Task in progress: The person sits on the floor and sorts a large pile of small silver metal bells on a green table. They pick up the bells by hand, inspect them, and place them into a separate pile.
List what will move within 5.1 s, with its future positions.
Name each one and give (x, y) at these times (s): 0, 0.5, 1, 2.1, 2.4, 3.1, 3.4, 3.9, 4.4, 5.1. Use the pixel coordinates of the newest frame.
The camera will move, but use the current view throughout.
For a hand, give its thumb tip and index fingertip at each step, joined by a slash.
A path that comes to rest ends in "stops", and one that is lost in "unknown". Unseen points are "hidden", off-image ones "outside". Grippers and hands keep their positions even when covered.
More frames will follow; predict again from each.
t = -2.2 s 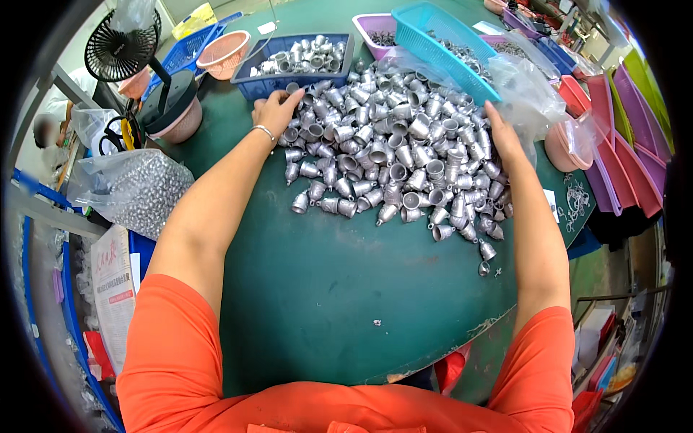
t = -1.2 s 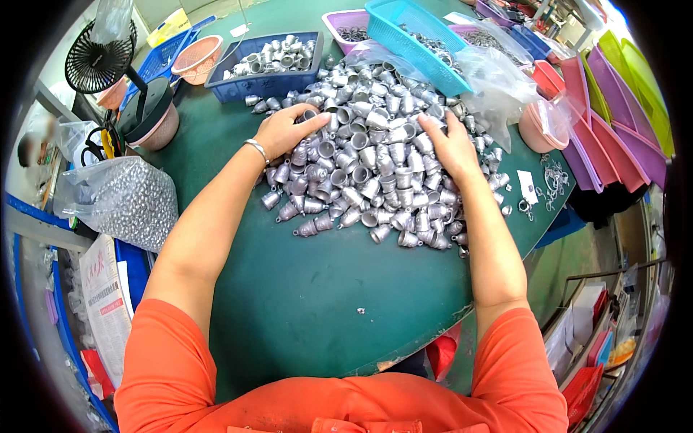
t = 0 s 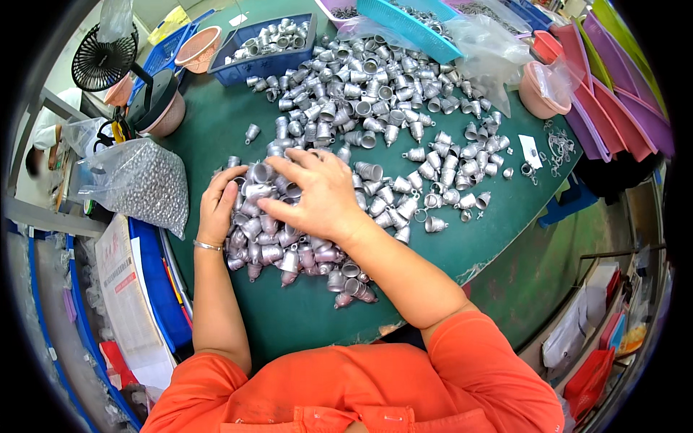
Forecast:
pile of silver bells: (298, 211) (292, 225) (312, 209) stops
left hand: (235, 181)/(243, 171) (230, 231)/(228, 209) (275, 242)/(240, 207) stops
right hand: (268, 205)/(274, 163) (325, 157)/(323, 139) (407, 141)/(409, 126) (388, 52)/(379, 43) (356, 109)/(343, 97) (399, 77)/(393, 76) (397, 143)/(393, 133) (409, 135)/(397, 125) (397, 128)/(397, 124) (405, 134)/(396, 111)

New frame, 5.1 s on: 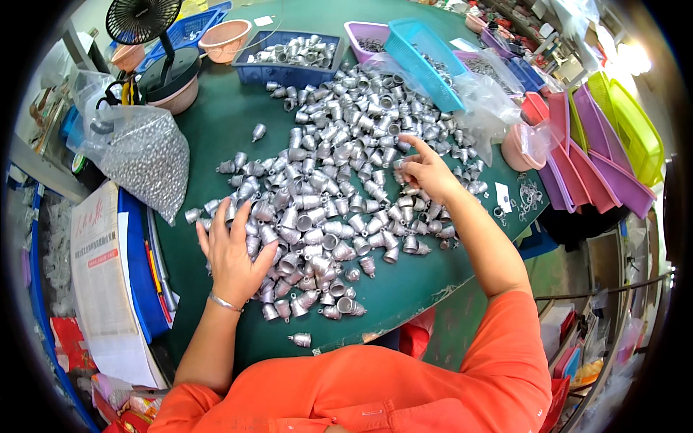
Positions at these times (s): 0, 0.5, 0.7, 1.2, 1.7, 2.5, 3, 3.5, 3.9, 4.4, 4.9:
small silver bell: (301, 340) (301, 340) (301, 340) (301, 340) (301, 340) (304, 338) (315, 331) (281, 323) (289, 339) (302, 359) (299, 369)
small silver bell: (422, 249) (422, 249) (422, 249) (422, 248) (425, 292) (372, 304) (369, 307) (383, 318) (377, 337) (369, 360) (378, 360)
small silver bell: hidden hidden hidden hidden hidden (331, 315) (331, 315) (331, 315) (319, 333) (327, 363) (307, 349)
small silver bell: hidden hidden hidden hidden hidden (349, 329) (349, 329) (349, 329) (340, 344) (351, 373) (375, 362)
left hand: (272, 245)/(247, 204) (268, 243)/(244, 202) (266, 243)/(242, 203) (274, 214)/(248, 176) (271, 237)/(256, 210) (306, 341)/(305, 329) (314, 333)/(315, 322) (297, 320)/(291, 308) (323, 341)/(324, 322) (331, 369)/(328, 348) (302, 347)/(325, 335)
right hand: (404, 167)/(399, 145) (459, 53)/(453, 52) (448, 72)/(441, 70) (419, 258)/(425, 242) (417, 300)/(423, 280) (371, 309)/(377, 297) (366, 317)/(372, 299) (397, 320)/(377, 302) (343, 342)/(344, 329) (352, 369)/(345, 346) (388, 329)/(369, 327)

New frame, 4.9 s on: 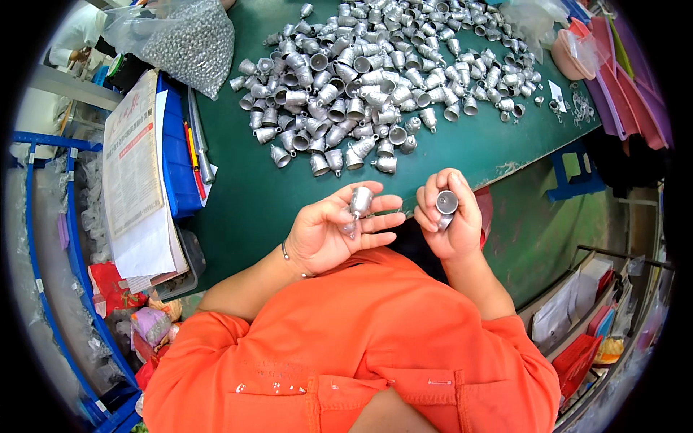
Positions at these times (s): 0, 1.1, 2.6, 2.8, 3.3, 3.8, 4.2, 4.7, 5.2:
small silver bell: (349, 227) (377, 237) (373, 236) (372, 236) (372, 234) (373, 235) (373, 234) (372, 201) (443, 231)
small silver bell: (444, 221) hidden (455, 180) hidden hidden hidden hidden hidden hidden
small silver bell: (361, 200) (394, 231) (391, 225) (390, 225) (390, 225) (391, 224) (390, 224) (387, 181) (457, 223)
small silver bell: (446, 201) (429, 162) (451, 146) (461, 160) (454, 129) (457, 144) (460, 158) (464, 179) hidden
small silver bell: (429, 118) (429, 118) (429, 118) (429, 118) (431, 127) (450, 140) (453, 130) (446, 177) hidden
small silver bell: hidden hidden (403, 135) (403, 135) (403, 135) (403, 135) (425, 130) (443, 162) hidden
left hand: (354, 201)/(381, 189) (388, 208)/(401, 216) (383, 204)/(394, 213) (382, 204)/(394, 212) (383, 203)/(394, 210) (383, 204)/(396, 211) (384, 203)/(396, 211) (375, 167)/(383, 171) (452, 247)/(471, 211)
right hand: (454, 183)/(434, 176) (445, 152)/(432, 164) (457, 137)/(448, 153) (459, 134)/(449, 145) (435, 140)/(438, 123) (452, 117)/(449, 118) (433, 129)/(430, 125) (466, 160)/(450, 146) (462, 195)/(441, 188)

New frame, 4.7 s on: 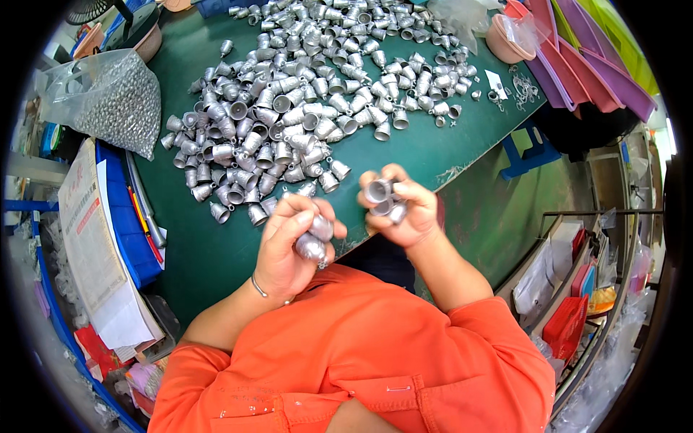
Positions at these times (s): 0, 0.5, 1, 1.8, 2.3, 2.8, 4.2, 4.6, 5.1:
small silver bell: (311, 249) (389, 258) hidden hidden hidden hidden hidden hidden hidden
small silver bell: (321, 227) (400, 248) hidden hidden hidden hidden hidden hidden hidden
small silver bell: hidden hidden hidden (345, 173) (371, 168) (328, 264) (321, 261) stops
small silver bell: hidden hidden hidden (327, 183) (327, 183) (337, 182) (384, 168) (371, 180) (373, 177)
small silver bell: hidden hidden hidden hidden hidden hidden (398, 152) (358, 162) (363, 167)
left hand: (308, 214)/(317, 214) (401, 270)/(413, 234) (379, 230)/(381, 217) (341, 230)/(344, 236) (333, 226)/(345, 235) (342, 234)/(351, 246) (333, 231)/(344, 241) stops
right hand: (401, 183)/(382, 173) (404, 216)/(381, 213) (436, 195)/(425, 193) (363, 174)/(346, 167) (376, 184)/(358, 158) (353, 187)/(333, 173) (393, 117)/(384, 144) (370, 144)/(357, 146) (364, 180)/(366, 154)

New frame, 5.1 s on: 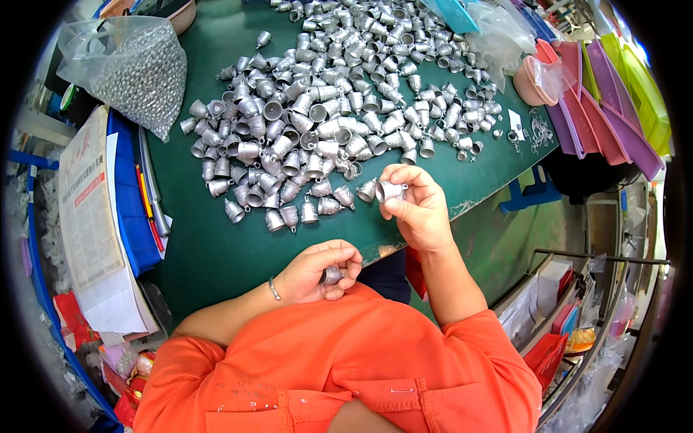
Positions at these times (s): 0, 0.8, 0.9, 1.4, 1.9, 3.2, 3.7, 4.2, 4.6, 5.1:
small silver bell: (397, 202) (400, 197) (392, 209) (353, 269) (352, 268) (353, 269) (352, 269) (349, 266) (324, 209) hidden
small silver bell: (390, 192) (380, 197) (384, 196) (329, 286) (329, 285) (330, 289) (328, 288) (325, 284) (320, 252) hidden
small silver bell: (367, 191) (358, 194) (357, 194) (352, 196) (378, 206) hidden (380, 230) (388, 220) (372, 240) hidden
small silver bell: (344, 197) (344, 197) (344, 197) (344, 197) (344, 197) hidden (378, 212) (381, 202) (370, 221) hidden
small silver bell: hidden hidden hidden (323, 188) (323, 188) (344, 193) (360, 194) (373, 185) (371, 202) hidden
left hand: (349, 248)/(356, 259) (347, 246)/(356, 258) (340, 238)/(360, 255) (346, 243)/(357, 254) (346, 243)/(357, 254) (348, 245)/(358, 254) (346, 243)/(355, 254) (342, 241)/(352, 252) (307, 196)/(319, 199) (377, 224)/(381, 212)
right hand: (388, 204)/(395, 180) (378, 209)/(374, 182) (386, 208)/(371, 187) (352, 208)/(352, 189) (356, 216)/(353, 200) (337, 204)/(352, 184) (374, 186)/(362, 179) (378, 178)/(369, 173) (380, 184)/(363, 188) (467, 227)/(455, 217)

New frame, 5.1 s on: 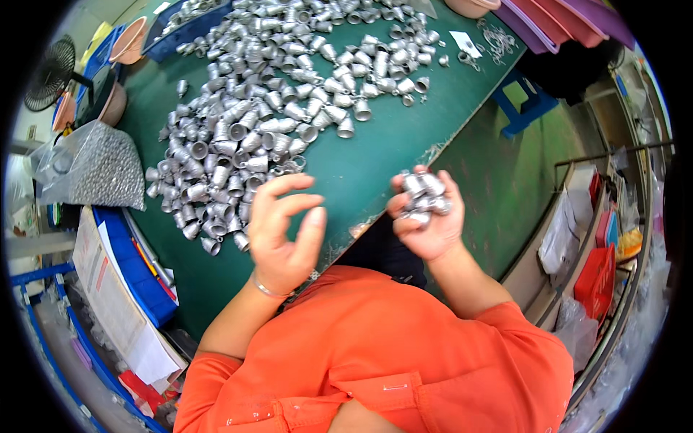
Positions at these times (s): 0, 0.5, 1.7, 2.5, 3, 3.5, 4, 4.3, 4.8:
small silver bell: hidden hidden (349, 145) (306, 247) (314, 250) (306, 246) stops
small silver bell: hidden hidden hidden (300, 221) (320, 234) (311, 229) stops
small silver bell: hidden hidden hidden hidden hidden hidden (306, 145) (316, 151) (324, 128)
left hand: (318, 212)/(314, 199) (286, 210)/(289, 204) (315, 220)/(322, 220) (282, 200)/(325, 202) (311, 215)/(323, 223) (302, 210)/(313, 217) stops
right hand: (442, 173)/(422, 168) (434, 167)/(426, 167) (350, 115)/(329, 120) (310, 208)/(294, 202) (311, 134)/(308, 125) outside (320, 148)/(299, 138) (322, 160)/(313, 142) (343, 138)/(314, 140)

